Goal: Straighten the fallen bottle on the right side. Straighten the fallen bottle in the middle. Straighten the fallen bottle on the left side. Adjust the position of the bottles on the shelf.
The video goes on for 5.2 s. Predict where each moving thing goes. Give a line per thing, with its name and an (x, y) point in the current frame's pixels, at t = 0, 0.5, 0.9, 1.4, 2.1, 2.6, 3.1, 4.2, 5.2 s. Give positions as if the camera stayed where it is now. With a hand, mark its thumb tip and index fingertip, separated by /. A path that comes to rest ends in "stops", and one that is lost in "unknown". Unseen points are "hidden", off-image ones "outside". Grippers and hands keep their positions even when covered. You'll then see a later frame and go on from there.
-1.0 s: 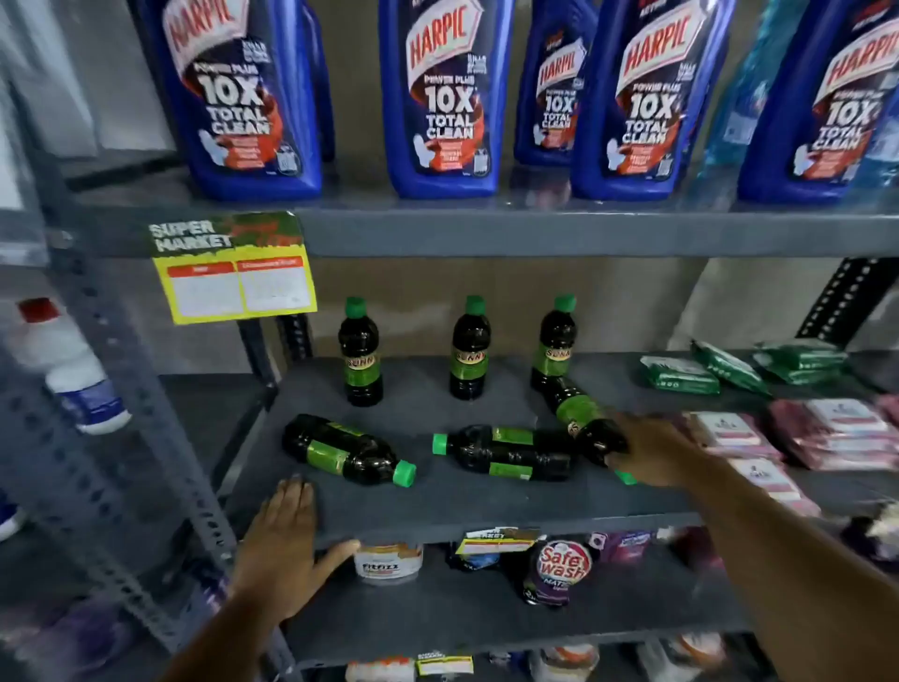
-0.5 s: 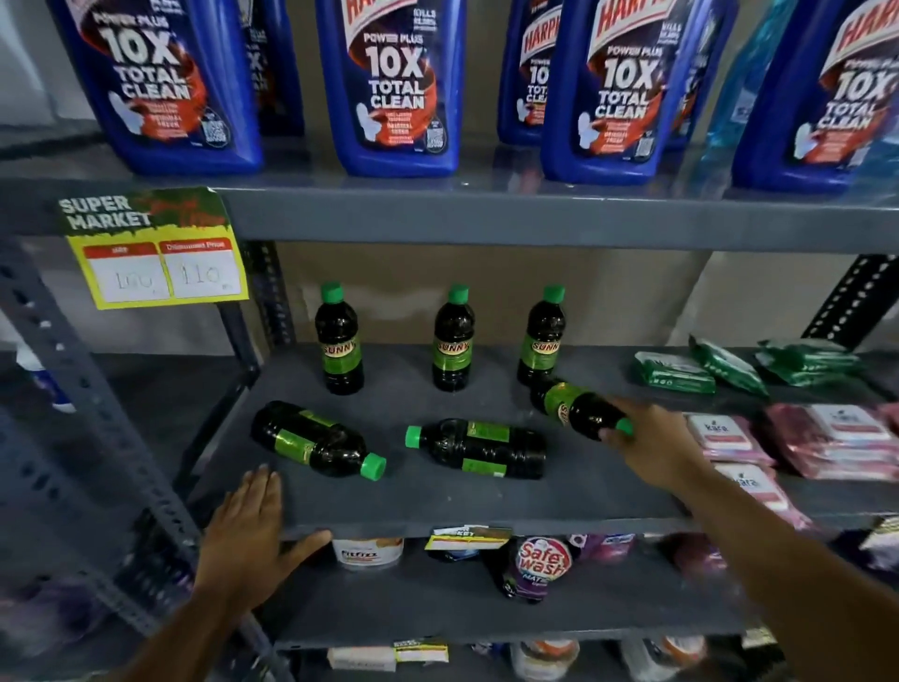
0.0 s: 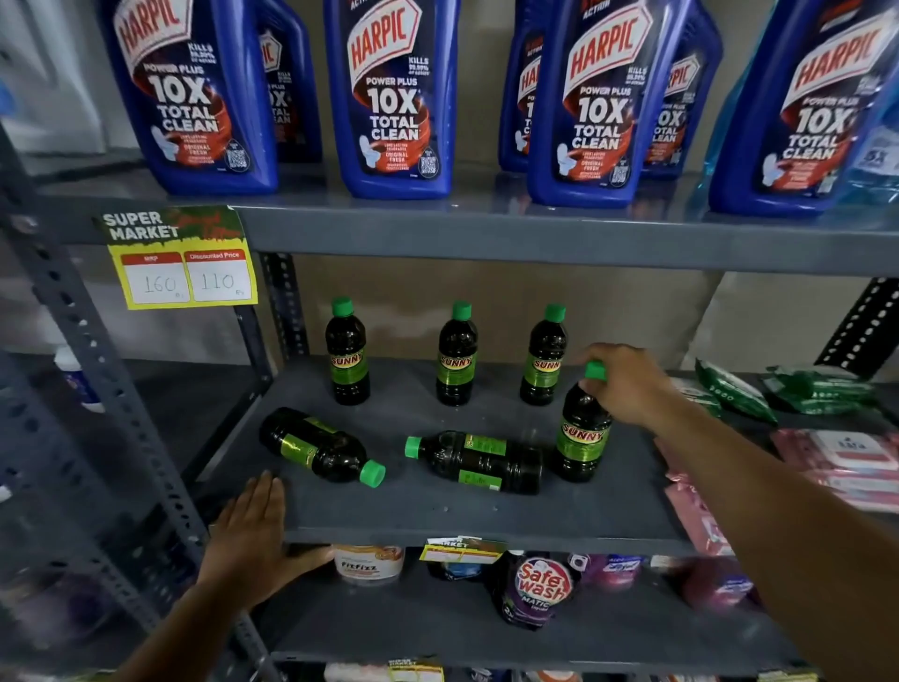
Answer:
dark Sunny bottle with green cap: (584, 426) (581, 417) (565, 404) stops
dark Sunny bottle with green cap: (478, 461) (478, 461) (478, 461) (462, 443) (458, 405) stops
dark Sunny bottle with green cap: (319, 447) (319, 447) (319, 447) (319, 447) (319, 447) (319, 447) (316, 447) (323, 409) (318, 412)
left hand: (334, 547)/(275, 475) (322, 551)/(273, 492) (322, 549)/(272, 469) (319, 565)/(274, 469) (317, 563)/(275, 468) (317, 562)/(276, 467) (310, 544)/(261, 465) (307, 547)/(262, 463) (304, 537)/(261, 459)
right hand: (582, 382)/(572, 361) (551, 427)/(600, 383) (535, 420)/(597, 380) (461, 467)/(469, 416) (439, 439)/(479, 393) (429, 434)/(486, 389) (363, 488)/(358, 455) (305, 455)/(324, 397) (530, 440)/(577, 405)

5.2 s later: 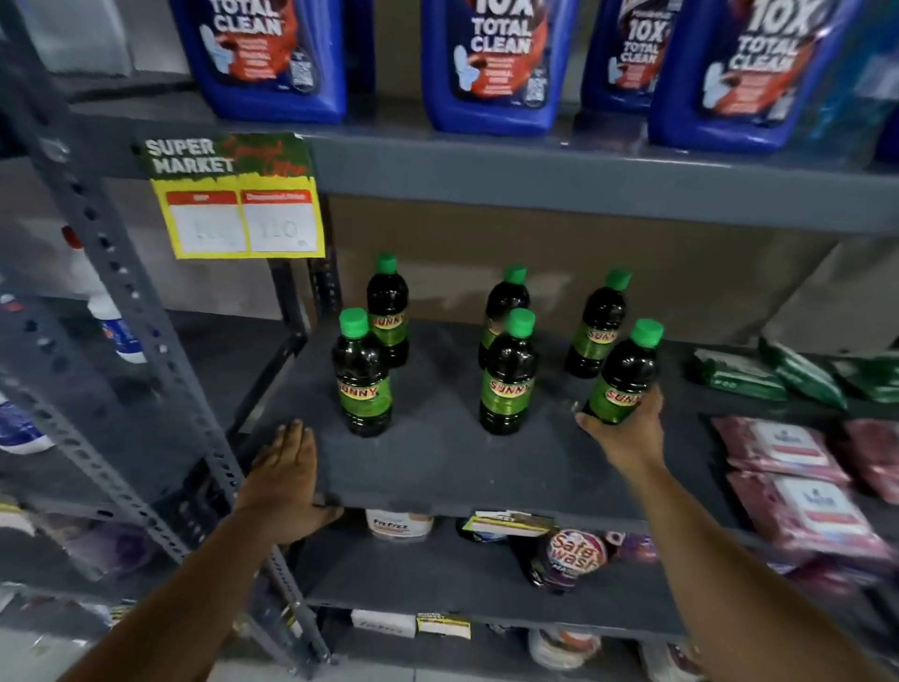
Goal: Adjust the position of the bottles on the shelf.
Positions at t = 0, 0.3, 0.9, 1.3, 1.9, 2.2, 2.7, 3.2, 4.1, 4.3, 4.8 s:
dark Sunny bottle with green cap: (622, 378) (624, 389) (633, 437) stops
dark Sunny bottle with green cap: (508, 375) (508, 375) (508, 375) (508, 375) (510, 381) (511, 426) stops
dark Sunny bottle with green cap: (362, 375) (362, 375) (362, 375) (362, 375) (362, 375) (362, 375) (362, 375) (366, 373) (364, 419) stops
right hand: (583, 416)/(637, 381) (588, 430)/(630, 401) (595, 486)/(630, 449) (530, 515)/(573, 460) (484, 422)/(513, 393) (484, 476)/(511, 438) (384, 536)/(392, 477) (350, 420)/(374, 376) (345, 471)/(370, 419) (363, 504)/(412, 438) (478, 482)/(521, 428)

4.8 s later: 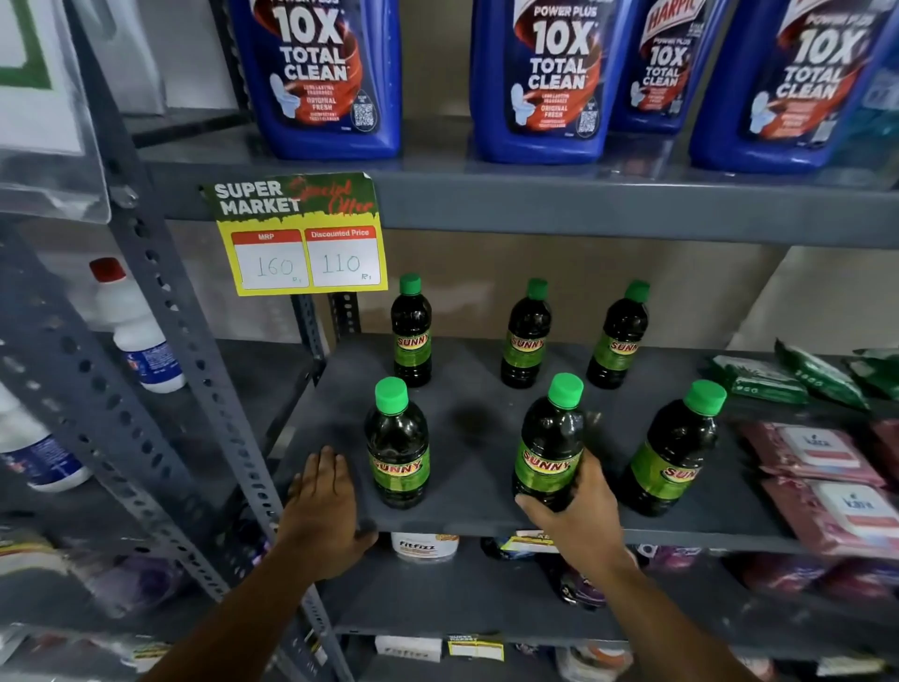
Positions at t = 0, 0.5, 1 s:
right hand: (518, 501)/(556, 444) (621, 494)/(711, 472) (607, 501)/(674, 468)

